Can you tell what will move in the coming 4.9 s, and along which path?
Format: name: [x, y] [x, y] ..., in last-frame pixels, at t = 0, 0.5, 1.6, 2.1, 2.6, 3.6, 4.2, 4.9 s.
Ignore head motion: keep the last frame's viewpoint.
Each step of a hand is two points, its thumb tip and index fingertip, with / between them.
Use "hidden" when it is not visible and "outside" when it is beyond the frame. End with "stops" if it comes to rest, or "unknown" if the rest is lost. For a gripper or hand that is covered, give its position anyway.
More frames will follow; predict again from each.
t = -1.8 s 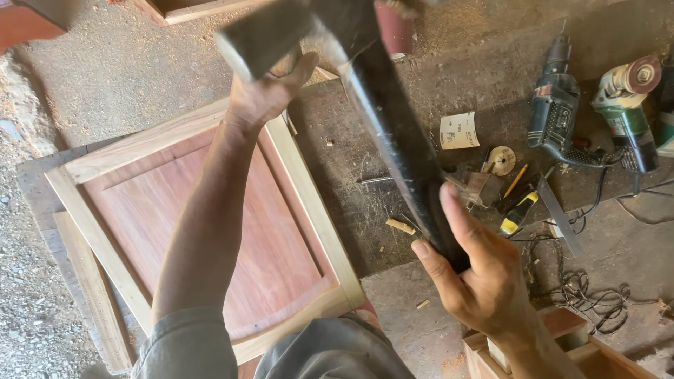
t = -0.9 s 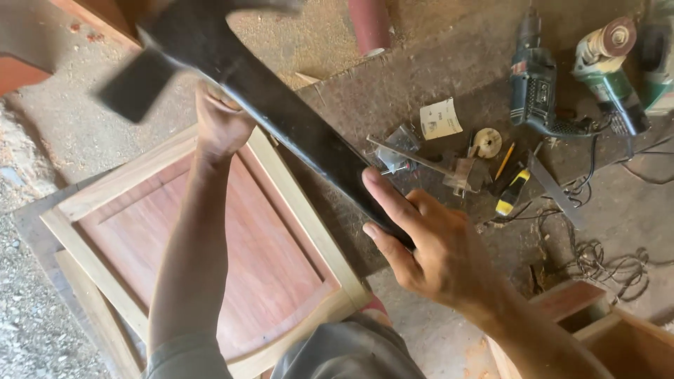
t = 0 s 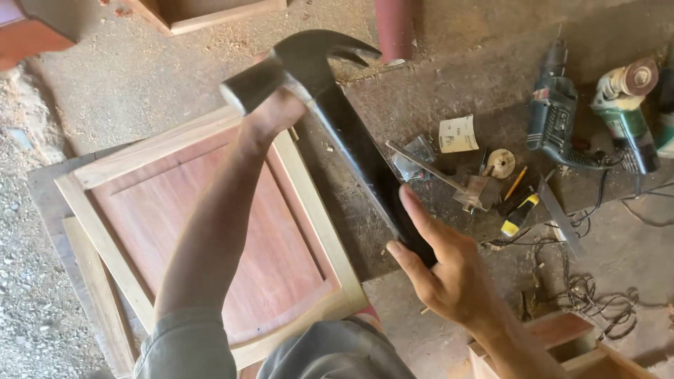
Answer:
black claw hammer: [350, 142] [368, 141] [384, 132] [384, 132] [379, 123] [364, 128] [378, 131] [350, 127]
wide chisel with wooden handle: [279, 91] [303, 86] [321, 82] [322, 78] [312, 72] [306, 75] [314, 87] [294, 94]
left hand: [269, 57]/[295, 48] [310, 84]/[314, 70] [341, 82]/[337, 57] [328, 79]/[338, 69] [336, 83]/[325, 65] [325, 80]/[326, 76] [336, 91]/[326, 64] [315, 97]/[309, 94]
right hand: [392, 248]/[405, 189] [402, 245]/[419, 186] [413, 244]/[433, 189] [413, 246]/[433, 191] [409, 239]/[430, 182] [397, 233]/[412, 177] [407, 240]/[426, 186] [392, 227]/[403, 175]

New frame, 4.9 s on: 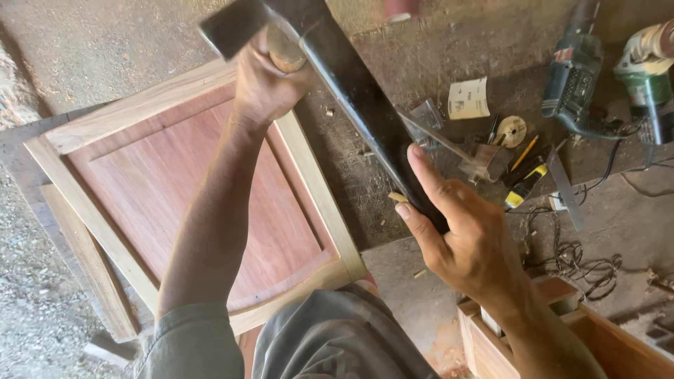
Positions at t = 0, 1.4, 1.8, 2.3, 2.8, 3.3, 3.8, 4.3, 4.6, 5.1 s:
black claw hammer: [353, 93] [315, 84] [317, 89] [252, 111] [290, 107] [333, 115] [372, 109] [365, 95] [280, 81] [281, 91]
wide chisel with wooden handle: [284, 53] [225, 52] [229, 60] [226, 75] [222, 87] [255, 70] [286, 53] [265, 44] [217, 51] [200, 64]
left hand: [309, 56]/[301, 52] [265, 62]/[252, 56] [273, 67]/[266, 61] [266, 89]/[230, 55] [264, 83]/[259, 75] [225, 22]/[252, 22] [309, 57]/[305, 42] [296, 46]/[292, 46] [263, 48]/[259, 53] [249, 60]/[236, 46]
right hand: [402, 208]/[415, 149] [397, 242]/[422, 181] [397, 243]/[424, 188] [386, 256]/[407, 212] [382, 234]/[414, 204] [383, 238]/[396, 182] [404, 232]/[424, 177] [408, 225]/[429, 168] [380, 202]/[391, 148] [372, 195]/[370, 138]

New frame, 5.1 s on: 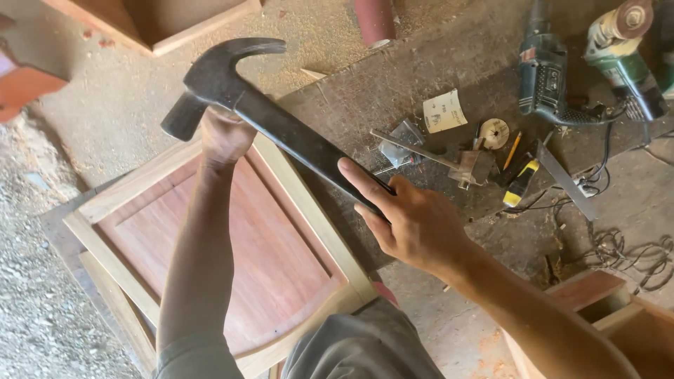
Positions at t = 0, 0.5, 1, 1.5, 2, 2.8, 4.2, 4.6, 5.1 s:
black claw hammer: [279, 128] [272, 129] [263, 82] [302, 105] [280, 98] [384, 214] [438, 275] [470, 284] [515, 296]
wide chisel with wooden handle: [224, 114] [215, 121] [220, 106] [225, 91] [208, 94] [178, 99] [437, 269] [430, 259] [443, 263]
left hand: [264, 108]/[254, 98] [250, 107]/[243, 102] [261, 96]/[237, 73] [251, 88]/[240, 80] [267, 120]/[232, 96] [223, 71]/[203, 77] [425, 240]/[421, 234] [419, 233]/[417, 232] [436, 242]/[434, 235]
right hand: [361, 215]/[353, 164] [351, 211]/[340, 158] [367, 222]/[371, 159] [366, 214]/[364, 156] [374, 229]/[393, 175] [417, 280]/[428, 232] [451, 322]/[464, 285] [476, 340]/[491, 296] [507, 368]/[531, 315]

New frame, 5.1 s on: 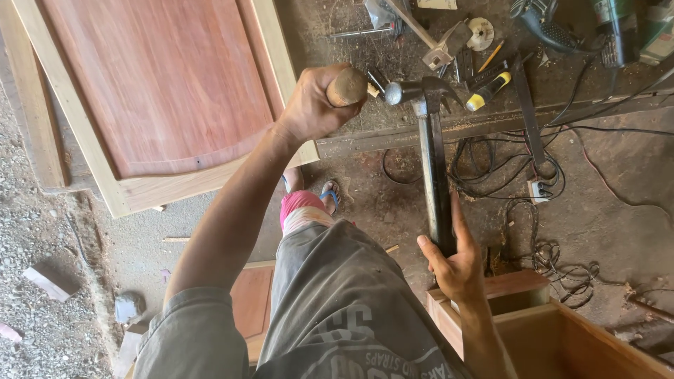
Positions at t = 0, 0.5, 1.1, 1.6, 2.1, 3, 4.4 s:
black claw hammer: [434, 158] [402, 155] [405, 129] [422, 130] stops
wide chisel with wooden handle: [347, 88] [312, 76] [326, 84] [333, 51] stops
wooden marking gauge: [444, 49] [444, 49] [444, 49] [438, 44] [431, 37] [384, 170] [354, 174]
wooden panel cabinet door: [158, 72] [158, 72] [158, 72] [158, 72] [158, 72] [181, 79] [187, 86]
left hand: [364, 103]/[361, 93] [330, 141]/[335, 141] [324, 148]/[325, 147] [276, 181]/[272, 173] [317, 176]/[304, 145] [293, 193]/[293, 189] [300, 197]/[297, 191]
right hand: [421, 240]/[453, 191] [397, 213]/[416, 189] [410, 181]/[421, 161] [377, 86]/[397, 22] [443, 37]/[449, 25] [397, 178]/[381, 164] [347, 183]/[341, 160]

